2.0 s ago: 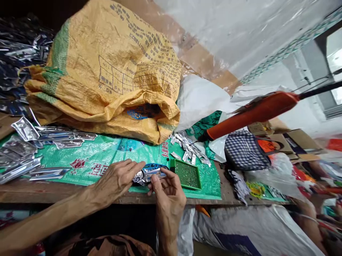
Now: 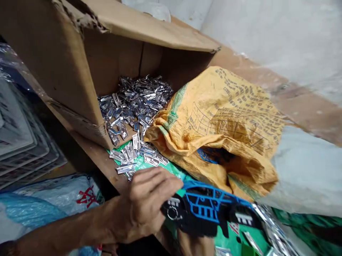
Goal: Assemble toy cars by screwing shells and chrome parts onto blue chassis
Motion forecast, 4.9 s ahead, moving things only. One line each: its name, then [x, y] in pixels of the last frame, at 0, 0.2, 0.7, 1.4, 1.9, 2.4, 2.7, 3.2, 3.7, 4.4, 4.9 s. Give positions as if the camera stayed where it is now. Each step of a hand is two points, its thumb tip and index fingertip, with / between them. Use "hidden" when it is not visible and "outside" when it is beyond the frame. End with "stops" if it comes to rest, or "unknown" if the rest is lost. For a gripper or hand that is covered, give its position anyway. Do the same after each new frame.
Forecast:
blue and black toy car chassis: [206, 210] [171, 169] [167, 165] [193, 230] [197, 231] [196, 232] [194, 232] [196, 230] [195, 228] [200, 234] [222, 251]
chrome side panel: hidden hidden [164, 188] [203, 236] [201, 235] [199, 235] [201, 234] [196, 229] [195, 222] [198, 231] [222, 247]
left hand: [169, 191]/[185, 190] [146, 160]/[158, 159] [147, 162]/[160, 161] [168, 209]/[193, 218] [179, 210]/[197, 220] [183, 212]/[196, 219] [176, 221]/[200, 221] [197, 234]/[206, 230] [190, 223]/[201, 220] [196, 230]/[210, 230] [204, 241]/[226, 245]
right hand: [169, 207]/[166, 206] [146, 183]/[143, 173] [166, 192]/[162, 194] [212, 239]/[206, 240] [209, 237]/[202, 235] [207, 236]/[202, 236] [209, 236]/[205, 235] [203, 233]/[198, 240] [208, 240]/[204, 226] [209, 244]/[209, 229] outside/[251, 255]

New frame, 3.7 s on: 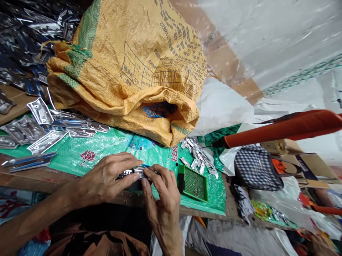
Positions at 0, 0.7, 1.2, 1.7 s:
blue and black toy car chassis: [137, 176] [141, 178] [157, 181] hidden
chrome side panel: [137, 171] [139, 176] [157, 178] hidden
orange electric screwdriver: [281, 129] [281, 129] [281, 129] [316, 144]
left hand: [133, 174]/[144, 167] [138, 177]/[150, 171] [144, 181]/[161, 175] unknown
right hand: [148, 179]/[143, 171] [149, 181]/[144, 172] [170, 185]/[174, 173] [254, 133]/[274, 128]

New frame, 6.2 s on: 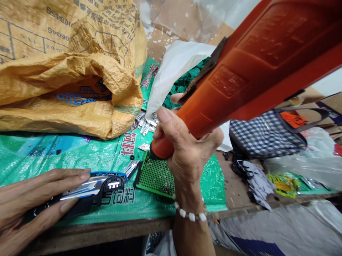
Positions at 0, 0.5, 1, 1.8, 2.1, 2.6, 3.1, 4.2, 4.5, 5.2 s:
blue and black toy car chassis: hidden hidden hidden [76, 197] [75, 198] [74, 197] [74, 198] [65, 203] [71, 200] [77, 197]
chrome side panel: hidden hidden hidden [78, 191] [76, 192] [77, 190] [77, 190] [69, 197] [74, 194] [80, 192]
right hand: [157, 106]/[180, 129] [157, 106]/[179, 130] [159, 103]/[175, 95] unknown

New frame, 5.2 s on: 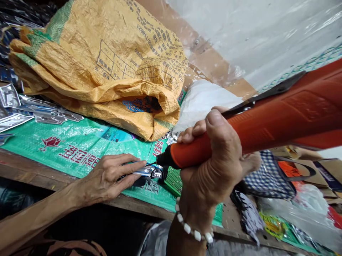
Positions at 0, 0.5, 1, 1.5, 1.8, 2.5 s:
orange electric screwdriver: [259, 122] [256, 132] [255, 133] [256, 134] [259, 138] [257, 136]
right hand: [215, 109]/[219, 109] [214, 116]/[216, 118] [210, 123]/[212, 120] [214, 120]/[215, 118] [223, 123]/[225, 128] [215, 123]/[216, 122]

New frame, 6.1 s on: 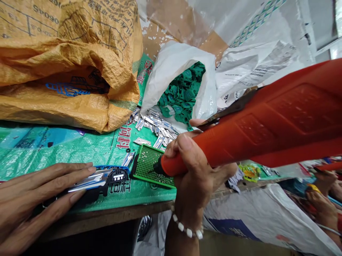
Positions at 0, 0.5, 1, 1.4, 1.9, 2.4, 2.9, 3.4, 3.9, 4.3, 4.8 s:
blue and black toy car chassis: hidden hidden [91, 187] [84, 189] [81, 186] [81, 185] [82, 184] [79, 184] [81, 183] [79, 185] [82, 184]
chrome side panel: hidden hidden [93, 180] [90, 182] [86, 179] [88, 178] [89, 177] [83, 178] [84, 178] [81, 179] [84, 177]
orange electric screwdriver: [256, 128] [258, 120] hidden hidden hidden hidden hidden hidden hidden hidden hidden
right hand: [185, 136]/[186, 135] [175, 131]/[168, 148] unknown

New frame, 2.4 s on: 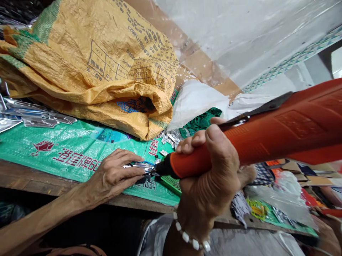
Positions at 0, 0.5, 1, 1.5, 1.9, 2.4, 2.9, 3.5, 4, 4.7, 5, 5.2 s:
orange electric screwdriver: [259, 135] [259, 136] [249, 133] [229, 125] [223, 128] [224, 127] [228, 129] [238, 136] [238, 139] [234, 138] [233, 139] [232, 140]
left hand: [139, 172]/[146, 172] [139, 172]/[146, 171] [139, 170]/[145, 160] [139, 169]/[144, 160] [139, 169]/[143, 161] [139, 169]/[143, 163] [140, 169]/[143, 163] [141, 170]/[142, 169] stops
right hand: [208, 125]/[217, 124] [211, 126]/[216, 124] [204, 120]/[211, 118] [191, 115]/[200, 113] [191, 116]/[201, 111] [189, 115]/[196, 114] [190, 116]/[199, 113] [200, 121]/[210, 115] [204, 124]/[211, 120] [198, 124]/[207, 121] [201, 123]/[209, 119] [199, 122]/[209, 117]

